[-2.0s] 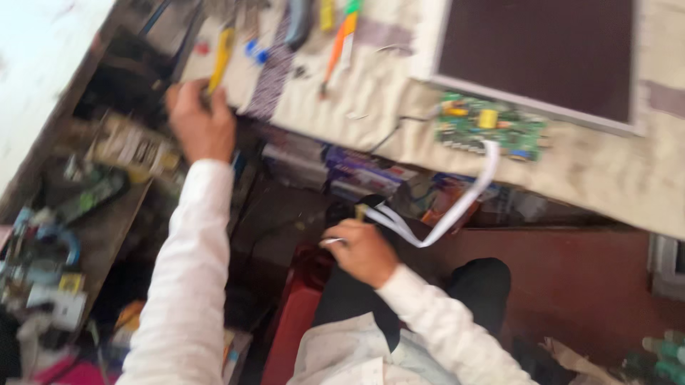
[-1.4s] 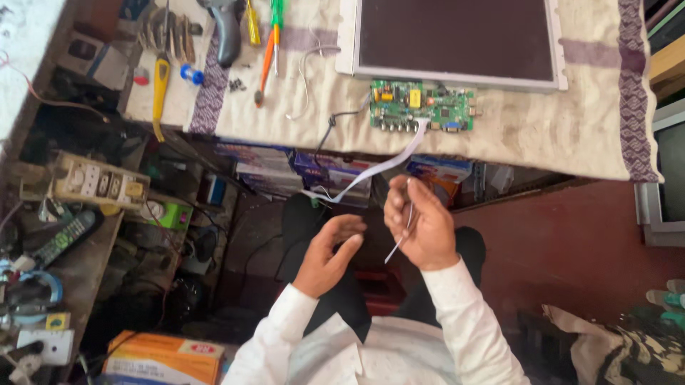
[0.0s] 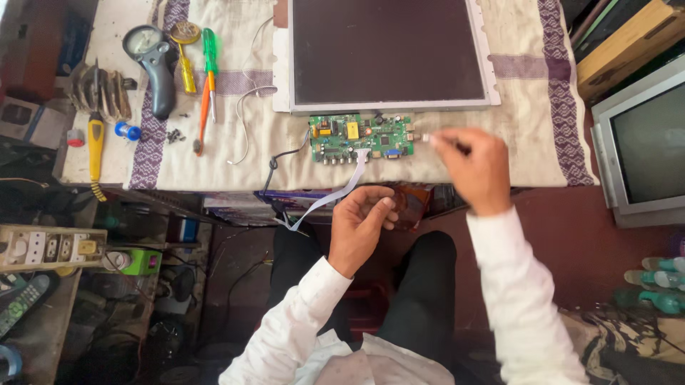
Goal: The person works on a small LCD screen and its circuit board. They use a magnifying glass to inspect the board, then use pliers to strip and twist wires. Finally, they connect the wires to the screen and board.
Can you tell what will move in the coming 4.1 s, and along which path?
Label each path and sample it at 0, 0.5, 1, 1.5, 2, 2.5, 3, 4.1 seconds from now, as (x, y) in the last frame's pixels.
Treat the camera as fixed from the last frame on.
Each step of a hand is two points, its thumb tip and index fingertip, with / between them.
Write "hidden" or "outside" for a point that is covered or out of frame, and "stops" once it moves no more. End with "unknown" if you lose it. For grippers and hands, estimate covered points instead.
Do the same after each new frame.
green circuit board: (361, 137) (364, 132) (354, 170) (363, 184) (363, 189) (363, 189) (363, 191) (360, 166)
short white wire with connector: (427, 138) (406, 112) (420, 163) (435, 193) (420, 206) (415, 205) stops
left hand: (388, 199)/(393, 193) (383, 156)/(388, 150) (381, 157)/(382, 160) (391, 192)/(383, 175) (392, 198)/(386, 178) (391, 199)/(386, 182) (387, 204)/(389, 191) (207, 114)/(192, 107)
right hand: (435, 139)/(438, 132) (412, 112)/(413, 111) (424, 163)/(420, 157) (440, 194)/(443, 188) (424, 210)/(428, 204) (411, 214)/(415, 208) (415, 219)/(419, 212) (413, 166)/(419, 166)

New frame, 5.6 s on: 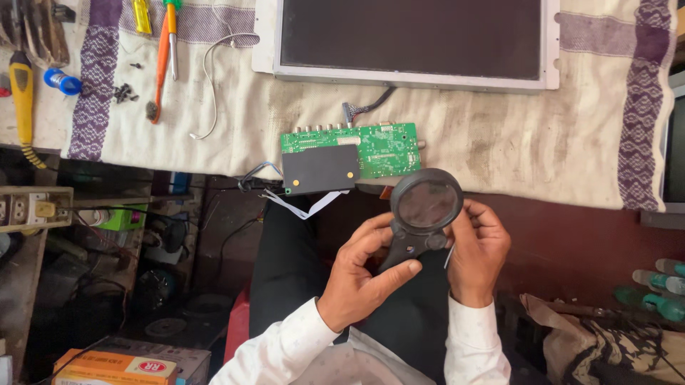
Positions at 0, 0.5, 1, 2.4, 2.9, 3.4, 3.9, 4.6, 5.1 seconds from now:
short white wire with connector: (448, 257) (476, 261) (502, 291) (447, 258) hidden hidden hidden hidden (407, 173)
black magnifying glass: (417, 225) (359, 245) (340, 253) (404, 222) (409, 214) (406, 218) (407, 221) (398, 207) (422, 94)
left hand: (415, 268)/(409, 236) (359, 279)/(361, 250) (344, 282)/(345, 264) (400, 260)/(398, 231) (402, 251)/(403, 220) (401, 254)/(404, 223) (402, 255)/(404, 224) (395, 245)/(397, 212) (390, 156)/(392, 101)
right hand: (454, 206)/(454, 203) (475, 258)/(475, 261) (504, 285)/(502, 286) (451, 260)/(450, 245) (408, 198)/(414, 186) (401, 188)/(400, 190) (396, 198)/(402, 191) (400, 188)/(397, 190) (408, 171)/(403, 165)

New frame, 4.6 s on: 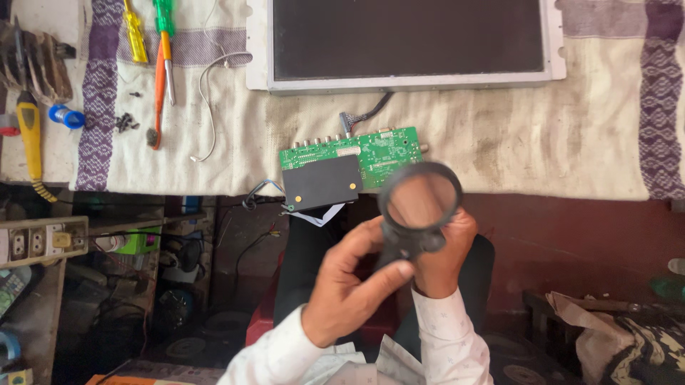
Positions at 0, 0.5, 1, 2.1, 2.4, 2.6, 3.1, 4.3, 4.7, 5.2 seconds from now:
green circuit board: (352, 166) (360, 159) (364, 162) (342, 171) (356, 176) (367, 181) (369, 162) (374, 157) stops
short white wire with connector: hidden (419, 182) (421, 188) (410, 252) (509, 212) (503, 95) (441, 82) (459, 103) (459, 103) (439, 73)
black magnifying glass: (412, 225) (431, 93) (441, 107) (289, 192) (241, 142) (241, 59) (286, 55) (509, 188) (581, 86) (566, 119)
left hand: (411, 268)/(411, 230) (399, 165)/(399, 104) (397, 177)/(413, 107) (284, 216)/(264, 188) (283, 184)/(250, 156) (287, 154)/(254, 93) (301, 118)/(280, 98) (522, 257)/(487, 222) (586, 170)/(595, 141) (407, 111)/(401, 95)
right hand: (413, 200)/(410, 201) (421, 180)/(415, 173) (424, 178)/(418, 176) (417, 190)/(407, 168) (439, 174)/(439, 158) (447, 160)/(442, 156) (436, 125)/(438, 124) outside (537, 139)/(540, 133) (436, 79)/(433, 88)

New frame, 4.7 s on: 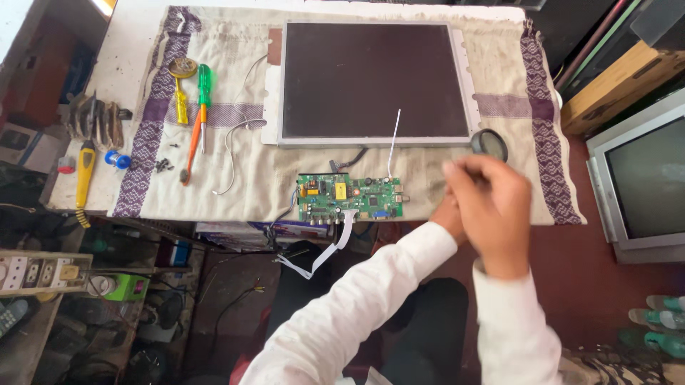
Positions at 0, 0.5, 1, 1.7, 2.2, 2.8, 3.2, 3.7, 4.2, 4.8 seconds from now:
black magnifying glass: (487, 152) (487, 171) stops
wooden tool drawer: hidden hidden hidden hidden hidden (287, 229) (304, 231) stops
white ribbon cable: (327, 253) (327, 253) (327, 253) (327, 253) (327, 253) (327, 253) (327, 253) (327, 253) (310, 240) (298, 248)
left hand: (498, 204)/(500, 185) (374, 162)/(370, 154) (401, 131)/(402, 130) (392, 118)/(395, 130) (280, 200)/(270, 219) (294, 308)/(293, 284) (300, 275)/(274, 246) (279, 266)/(266, 240) (285, 269)/(280, 262) (272, 276)/(257, 266)
right hand: (448, 172)/(451, 170) (393, 145)/(393, 152) (414, 139)/(411, 133) (416, 133)/(412, 136) (352, 249)/(356, 245) (313, 238)/(316, 227) (323, 263)/(321, 251) (347, 225)/(347, 216) (349, 202)/(354, 184) (355, 218)/(360, 217)

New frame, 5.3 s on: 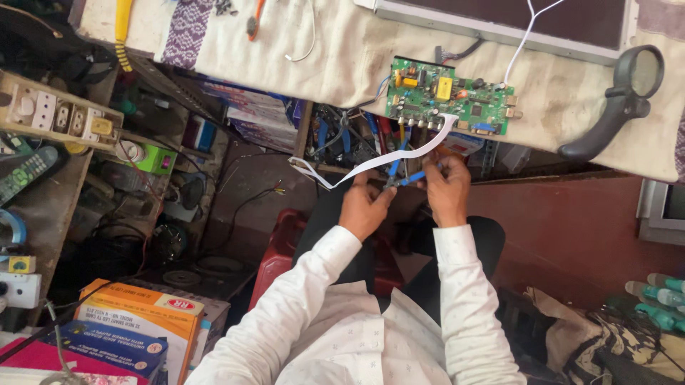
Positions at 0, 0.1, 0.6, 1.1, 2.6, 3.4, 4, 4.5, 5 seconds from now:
short white wire with connector: (523, 41) (523, 41) (523, 41) (523, 41) (557, 100) (575, 97) (566, 105) stops
blue-handled pliers: (399, 178) (399, 190) (430, 259) (516, 224) (571, 148) (590, 168) (591, 149) (583, 149) (581, 147)
left hand: (395, 193)/(377, 178) (389, 199)/(379, 191) (396, 251)/(409, 246) (507, 106)/(523, 98) (572, 118)/(568, 114) (581, 110)/(598, 105) (566, 118)/(590, 107) stops
right hand: (425, 159)/(426, 167) (426, 171)/(427, 177) (453, 268)/(446, 213) (509, 229)/(484, 203) (559, 139)/(546, 130) (613, 143)/(589, 136) (574, 133)/(580, 121) (569, 133)/(569, 122) (569, 131)/(566, 124)

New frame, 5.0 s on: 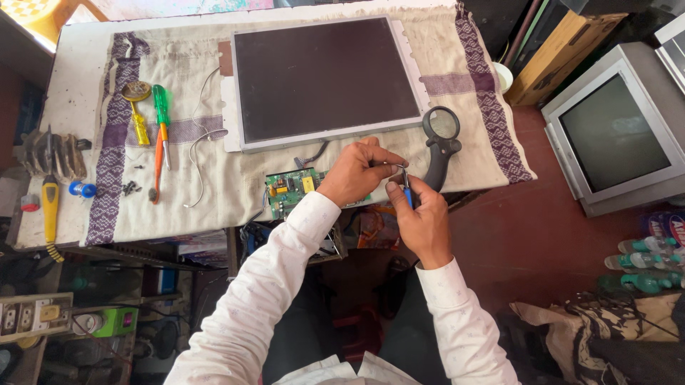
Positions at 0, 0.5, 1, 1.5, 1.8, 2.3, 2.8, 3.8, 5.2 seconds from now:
green circuit board: (312, 188) (312, 188) (312, 188) (312, 188) (312, 188) (312, 188) (312, 188) (312, 188) (290, 197)
short white wire with connector: (391, 164) (393, 160) (389, 157) (389, 160) (387, 159) (378, 147) (375, 160) (367, 150) (358, 126)
blue-handled pliers: (407, 188) (426, 191) (404, 187) (403, 186) (401, 181) (426, 188) (407, 180) (437, 180) (463, 145)
left hand: (395, 170)/(404, 160) (395, 168)/(404, 155) (394, 162)/(395, 156) (394, 165)/(394, 161) (393, 165)/(392, 160) (384, 151)/(385, 147) (391, 160)/(396, 153) (364, 149)/(370, 144) (209, 191)/(193, 189)
right hand: (389, 183)/(394, 176) (417, 175)/(409, 179) (387, 182)/(398, 188) (384, 178)/(385, 191) (385, 181)/(383, 191) (416, 166)/(416, 176) (388, 174)/(393, 186) (419, 167)/(420, 175) (354, 191)/(363, 159)

